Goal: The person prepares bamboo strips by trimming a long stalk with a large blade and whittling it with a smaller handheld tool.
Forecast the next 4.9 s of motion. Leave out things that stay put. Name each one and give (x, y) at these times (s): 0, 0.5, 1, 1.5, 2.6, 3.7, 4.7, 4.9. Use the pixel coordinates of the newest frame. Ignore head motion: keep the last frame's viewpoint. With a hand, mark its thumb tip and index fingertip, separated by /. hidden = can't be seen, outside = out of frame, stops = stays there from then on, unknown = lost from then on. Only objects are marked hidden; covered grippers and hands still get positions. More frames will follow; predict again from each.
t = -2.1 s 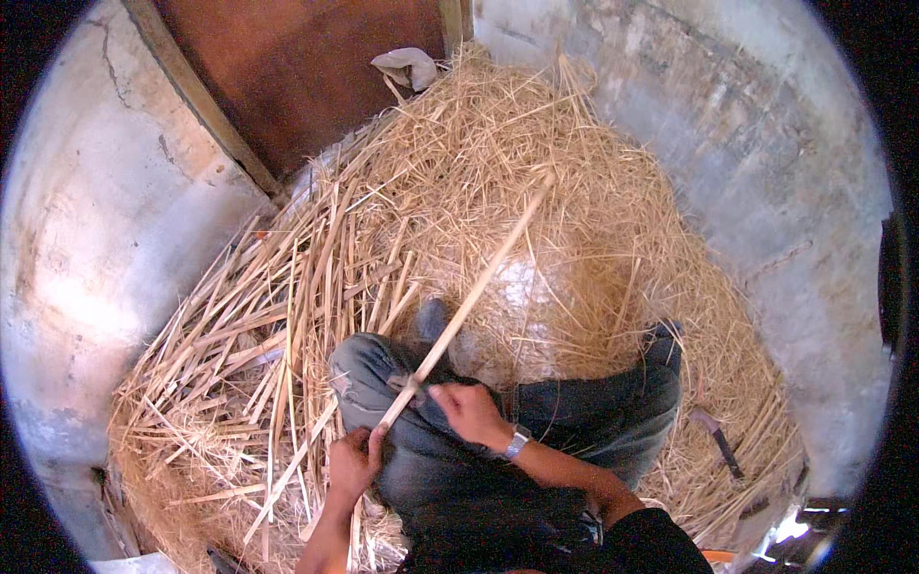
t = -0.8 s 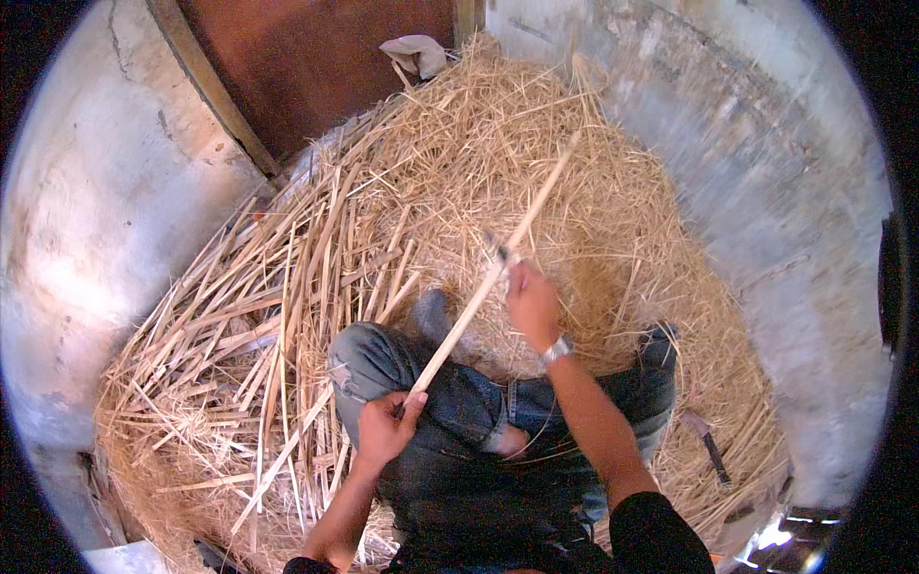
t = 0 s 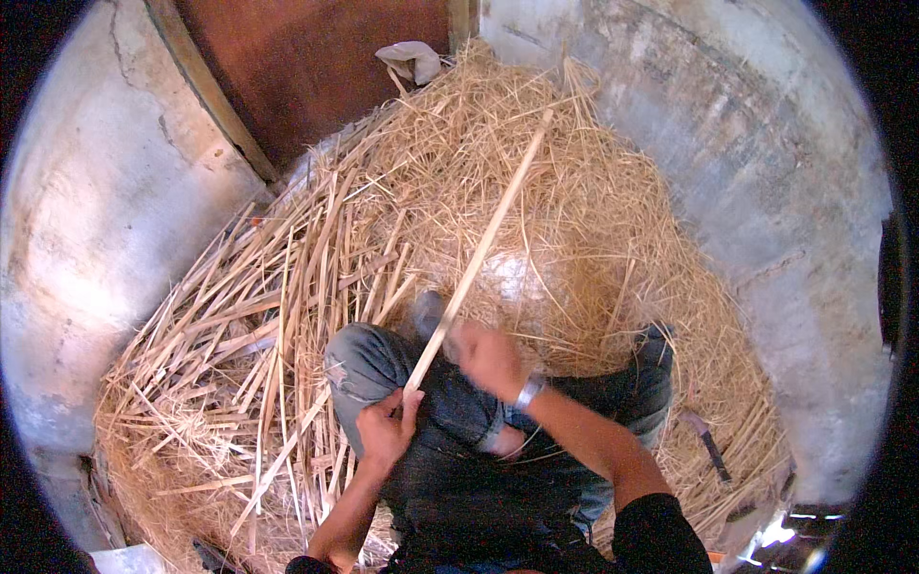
thin pale bamboo strip: (477, 261) (470, 259) (470, 272) (462, 270) (617, 340) (647, 373) (652, 343) (631, 310)
small pink-handled knife: (457, 331) (444, 338) (437, 348) (418, 362) (576, 407) (670, 369) (660, 398) (647, 368)
left hand: (420, 397)/(406, 392) (410, 394)/(405, 400) (406, 392)/(408, 405) (399, 387)/(408, 402) (499, 460)/(501, 436) (597, 418)/(589, 423) (593, 405)/(589, 414) (552, 409)/(561, 392)
right hand: (466, 331)/(468, 331) (454, 335)/(461, 338) (452, 337)/(455, 339) (433, 346)/(436, 345) (548, 418)/(553, 424) (675, 378)/(671, 390) (653, 401)/(648, 407) (645, 382)/(635, 387)

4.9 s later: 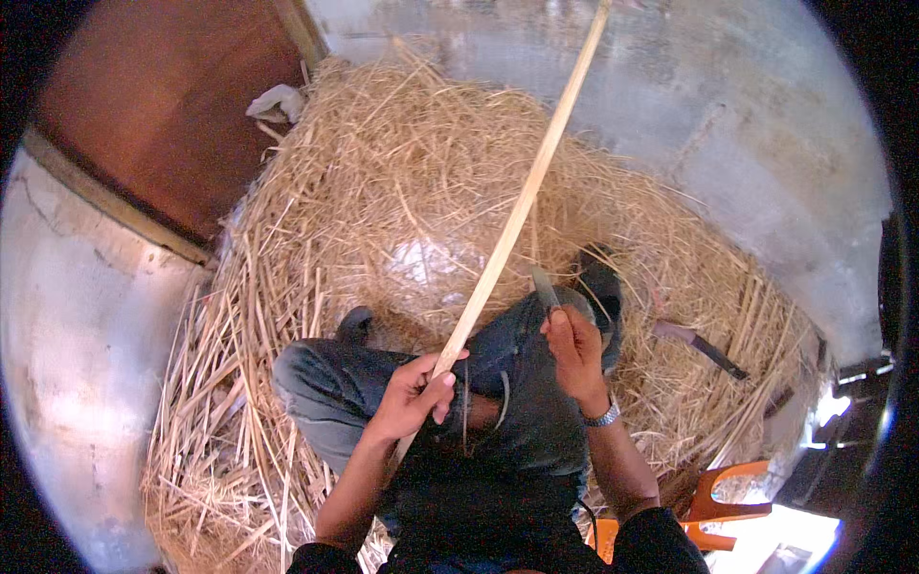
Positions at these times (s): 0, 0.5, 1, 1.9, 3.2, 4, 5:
thin pale bamboo strip: (504, 248) (421, 253) (422, 254) (456, 301) (382, 334) (368, 348) hidden
small pink-handled knife: (551, 301) (413, 331) (446, 291) (535, 112) (397, 322) (438, 235) (653, 313)
left hand: (452, 377)/(462, 357) (401, 367)/(402, 341) (405, 377)/(405, 356) (378, 473)/(378, 451) (393, 389)/(393, 356) (362, 429)/(379, 417) (260, 433)/(237, 423)
right hand: (552, 318)/(548, 326) (406, 344)/(431, 344) (431, 302)/(458, 311) (522, 144)/(526, 148) (388, 333)/(419, 329) (414, 244)/(449, 243) (653, 319)/(664, 316)

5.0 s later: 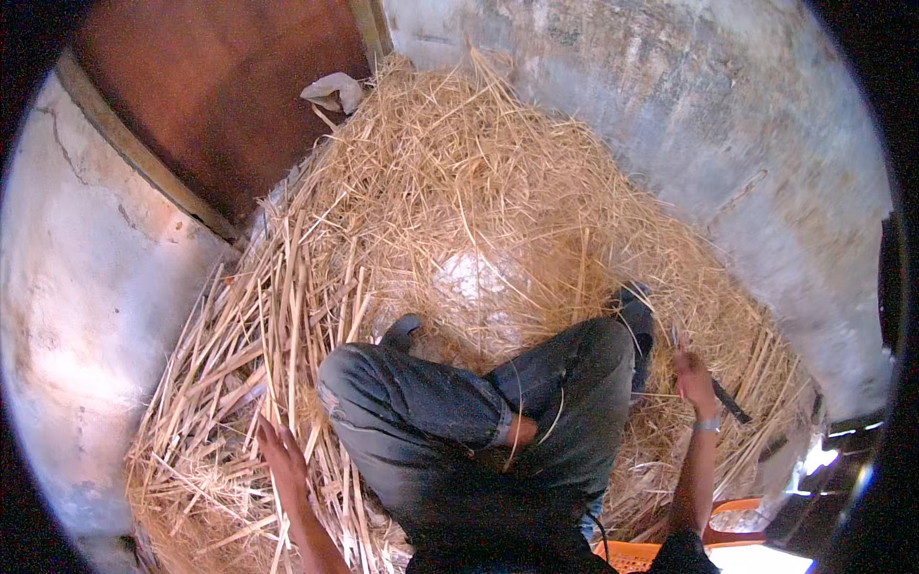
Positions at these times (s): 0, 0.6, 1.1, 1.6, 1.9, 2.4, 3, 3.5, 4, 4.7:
small pink-handled knife: (678, 353) (672, 394) stops
machete with wooden handle: (724, 397) (724, 397) (724, 397) (724, 397) (724, 397) (724, 397) (720, 382) (720, 355) hidden hidden
wide golden bamboo stalk: hidden hidden (736, 443) (875, 298) (481, 227) (244, 188) (355, 74) (408, 40) outside outside
left hand: (284, 428)/(258, 414) (345, 374)/(317, 347) (350, 371)/(324, 342) (396, 336)/(368, 288) (368, 238)/(376, 182) (110, 226)/(117, 197) (340, 55)/(350, 46) (404, 17)/(409, 14) (465, 25)/(468, 25) (465, 26)/(469, 15)
right hand: (680, 359)/(688, 357) (705, 426)/(722, 424) (725, 433)/(740, 425) (864, 302)/(857, 299) (624, 304)/(621, 306) (695, 273)/(709, 255) (694, 356)/(708, 358) (723, 337)/(719, 340) unknown

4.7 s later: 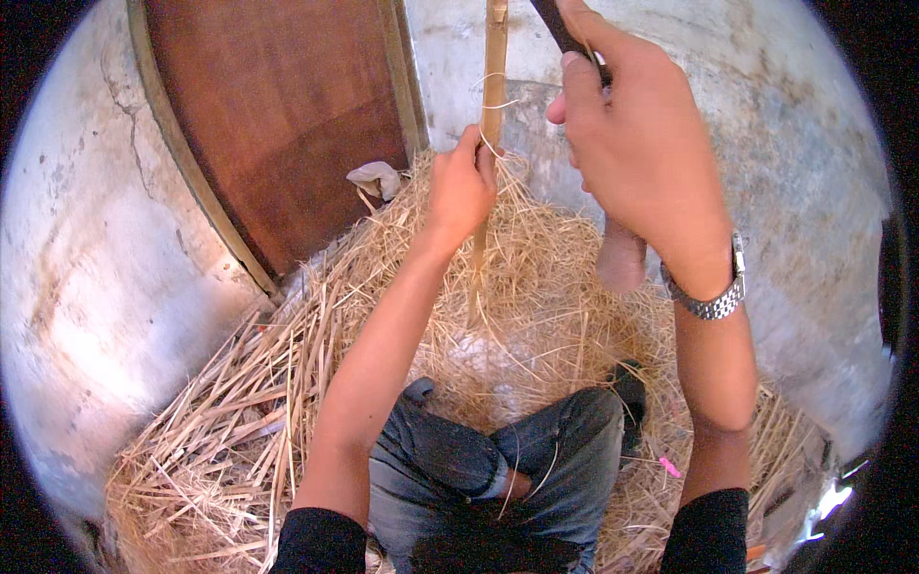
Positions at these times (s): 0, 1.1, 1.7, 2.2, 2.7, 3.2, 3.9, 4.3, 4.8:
machete with wooden handle: (582, 55) (569, 41) (569, 37) (690, 41) (619, 43) (459, 72) (404, 57) (387, 75) (444, 176)
wide golden bamboo stalk: (491, 122) (486, 119) (475, 117) (475, 129) (468, 127) (463, 127) (458, 123) (448, 134) (420, 152)
left hand: (485, 149)/(488, 140) (481, 149)/(482, 141) (481, 169)/(481, 158) (467, 225)/(461, 223) (477, 258)/(467, 256) (476, 298)/(463, 291) (472, 288)/(450, 272) (474, 300)/(448, 290) (400, 222)/(377, 206)
right hand: (597, 60)/outside (589, 43)/outside (597, 60)/(573, 31) outside outside (541, 84)/(514, 25) (538, 83)/(514, 30) (569, 137)/(551, 108) (525, 235)/(510, 186)

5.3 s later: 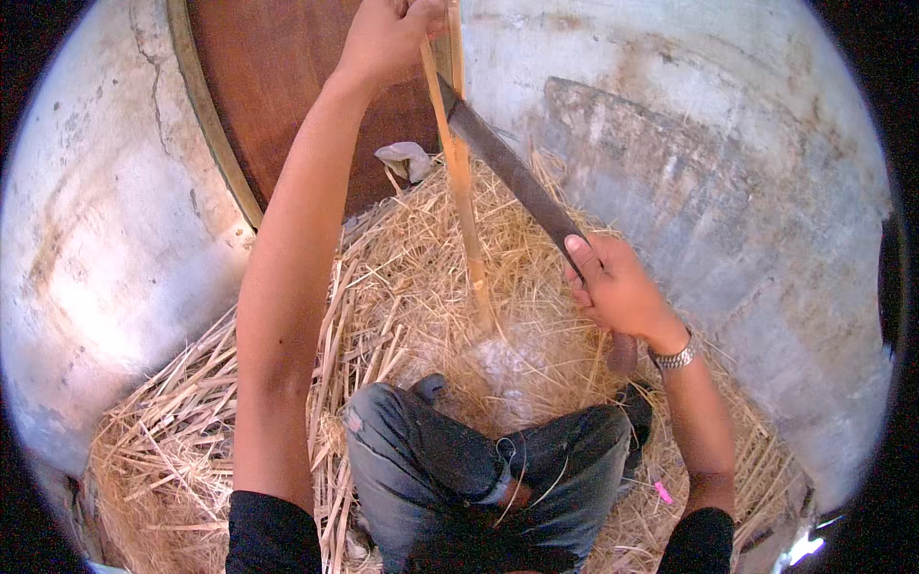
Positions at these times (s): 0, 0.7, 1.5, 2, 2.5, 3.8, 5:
machete with wooden handle: (540, 205) (496, 251) (523, 251) (519, 294) (512, 288) (547, 282) (572, 239)
wide golden bamboo stalk: (455, 155) (428, 166) (476, 170) (482, 177) (499, 235) (501, 181) (543, 109)
left hand: outside (426, 6)/outside outside/(487, 10) outside/(496, 2) outside/(504, 5) outside (345, 334)/(310, 287)
right hand: (573, 244)/(578, 264) (519, 298)/(525, 315) (534, 310)/(545, 313) (531, 332)/(533, 337) (513, 325)/(521, 325) (569, 346)/(572, 364) (588, 311)/(586, 330)

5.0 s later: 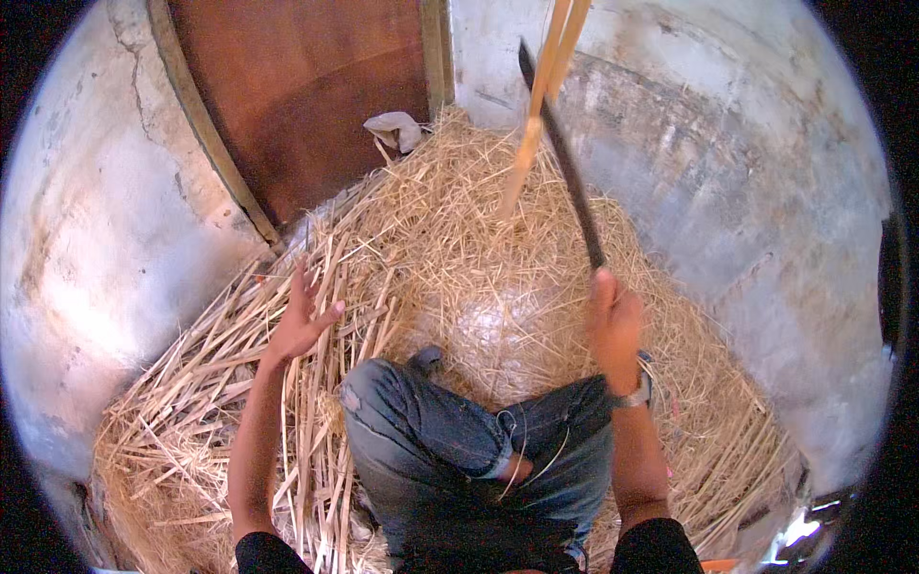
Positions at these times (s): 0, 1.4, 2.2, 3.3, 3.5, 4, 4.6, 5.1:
machete with wooden handle: (580, 205) (500, 315) (509, 298) (503, 329) (502, 336) (544, 363) (647, 296) (619, 315)
wide golden bamboo stalk: (550, 72) (426, 177) (478, 162) (432, 173) (425, 178) (365, 227) (409, 288) (450, 347)
left hand: (346, 306)/(308, 259) (419, 115)/(408, 104) (490, 130)/(495, 155) (431, 140)/(431, 151) (419, 142)/(418, 154) (293, 192)/(301, 188) (398, 271)/(407, 264) (396, 327)/(418, 311)
right hand: (597, 279)/(594, 300) (529, 369)/(536, 375) (530, 334)/(529, 366) (509, 368)/(516, 379) (507, 375)/(524, 383) (548, 391)/(543, 417) (591, 371)/(606, 355) (593, 386)/(604, 390)

